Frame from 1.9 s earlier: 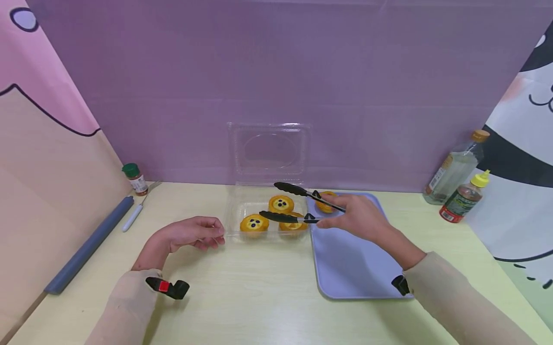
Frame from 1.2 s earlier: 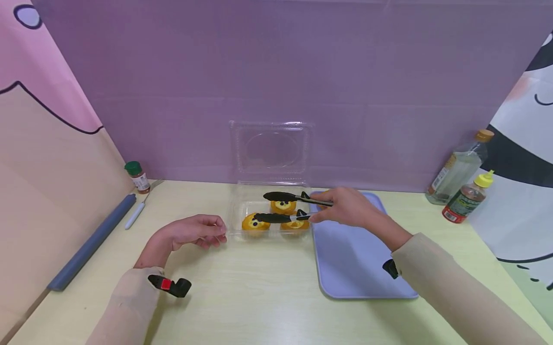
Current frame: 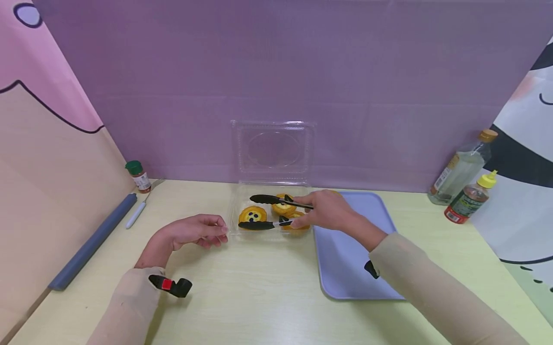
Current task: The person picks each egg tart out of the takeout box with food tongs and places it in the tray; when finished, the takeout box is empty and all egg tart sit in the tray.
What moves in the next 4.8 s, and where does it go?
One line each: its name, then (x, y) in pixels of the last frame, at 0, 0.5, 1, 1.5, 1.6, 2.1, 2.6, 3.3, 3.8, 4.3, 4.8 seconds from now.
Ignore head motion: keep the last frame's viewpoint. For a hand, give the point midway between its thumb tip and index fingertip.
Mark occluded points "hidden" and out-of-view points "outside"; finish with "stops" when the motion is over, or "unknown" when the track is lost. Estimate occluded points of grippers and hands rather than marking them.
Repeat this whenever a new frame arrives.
black-tipped metal food tongs: (285, 222) (284, 223) (284, 225) (284, 225) (284, 225) (286, 224) (292, 220) (303, 218) (305, 219) (306, 218) (323, 215)
egg tart with three dark berries: (253, 217) (253, 217) (253, 217) (253, 216) (253, 216) (254, 214) (259, 208) (268, 201) (270, 201) (272, 199) (288, 196)
right hand: (283, 211) (282, 211) (282, 216) (281, 217) (282, 217) (285, 216) (290, 213) (301, 209) (304, 210) (306, 210) (323, 208)

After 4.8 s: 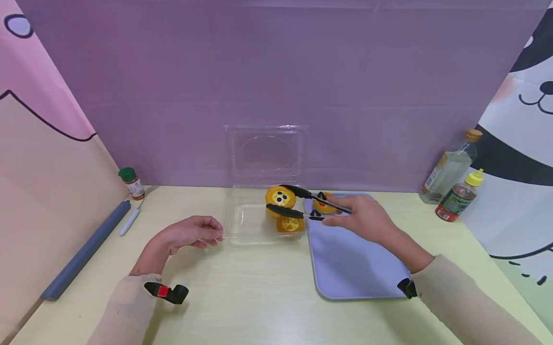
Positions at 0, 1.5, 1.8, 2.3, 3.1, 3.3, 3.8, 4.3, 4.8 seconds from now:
black-tipped metal food tongs: (316, 217) (382, 221) (384, 222) (383, 222) (382, 222) (382, 222) (384, 221) (384, 217) (380, 208)
egg tart with three dark berries: (281, 198) (351, 199) (355, 203) stops
right hand: (316, 209) (382, 215) (383, 217) (381, 218) (380, 218) (380, 217) (383, 216) (385, 211) (381, 203)

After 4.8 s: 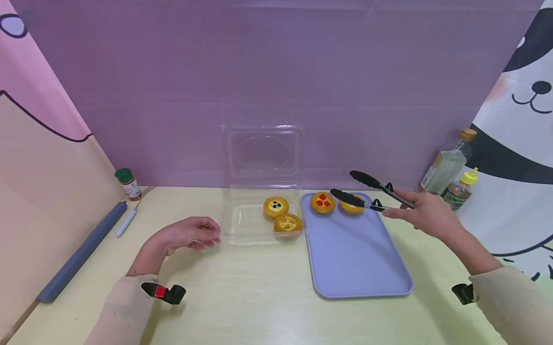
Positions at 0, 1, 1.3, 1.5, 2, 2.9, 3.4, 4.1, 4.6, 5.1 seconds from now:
black-tipped metal food tongs: (377, 207) (301, 219) (299, 220) (298, 220) (295, 219) (288, 221) (286, 217) (283, 214) (293, 216) (312, 217)
egg tart with three dark berries: (276, 207) (276, 207) (276, 207) (276, 207) (276, 207) (270, 208) (268, 209) (262, 204) (268, 204) (282, 200)
right hand: (378, 202) (303, 210) (300, 212) (299, 211) (296, 214) (290, 213) (287, 211) (283, 208) (293, 210) (313, 211)

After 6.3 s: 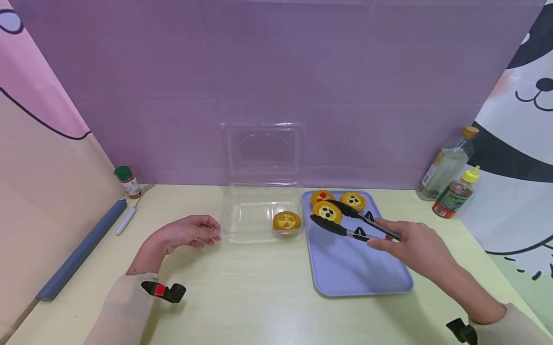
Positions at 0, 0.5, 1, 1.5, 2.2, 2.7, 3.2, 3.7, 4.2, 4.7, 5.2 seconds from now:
black-tipped metal food tongs: (360, 236) (366, 241) (363, 244) (358, 245) (356, 246) (356, 245) (358, 242) (361, 239) (348, 223) (318, 223) (306, 217)
egg tart with three dark berries: (327, 213) (334, 220) (333, 225) (328, 226) stops
right hand: (361, 231) (366, 236) (363, 239) (358, 240) (357, 241) (356, 240) (359, 235) (361, 232) (349, 216) (317, 216) (305, 212)

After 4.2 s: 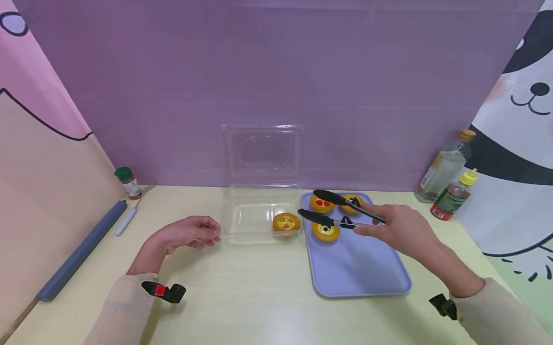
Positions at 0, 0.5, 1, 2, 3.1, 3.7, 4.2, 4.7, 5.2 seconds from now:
black-tipped metal food tongs: (347, 224) (318, 223) (306, 218) (300, 220) (299, 224) (300, 222) (306, 217) (322, 213) (359, 221)
egg tart with yellow fruit pieces: (286, 222) (286, 222) (279, 219) (276, 213) (275, 214) (274, 210) (279, 202) (291, 194) (324, 197)
right hand: (348, 217) (317, 217) (305, 213) (300, 212) (298, 216) (299, 215) (306, 211) (324, 208) (359, 215)

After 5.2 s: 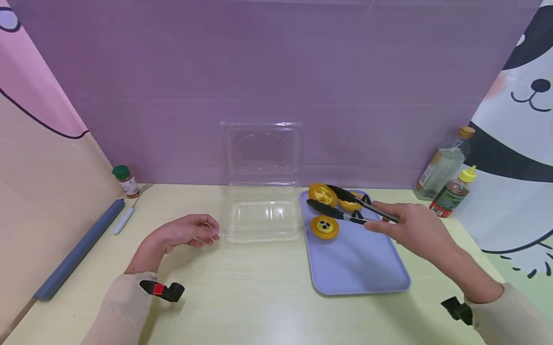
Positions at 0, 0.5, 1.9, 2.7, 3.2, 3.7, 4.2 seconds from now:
black-tipped metal food tongs: (358, 219) (386, 231) (388, 241) (390, 241) (410, 231) (429, 237) (427, 242)
egg tart with yellow fruit pieces: (323, 196) (352, 205) (357, 223) stops
right hand: (358, 214) (386, 226) (387, 237) (390, 234) (414, 222) (436, 231) (434, 237)

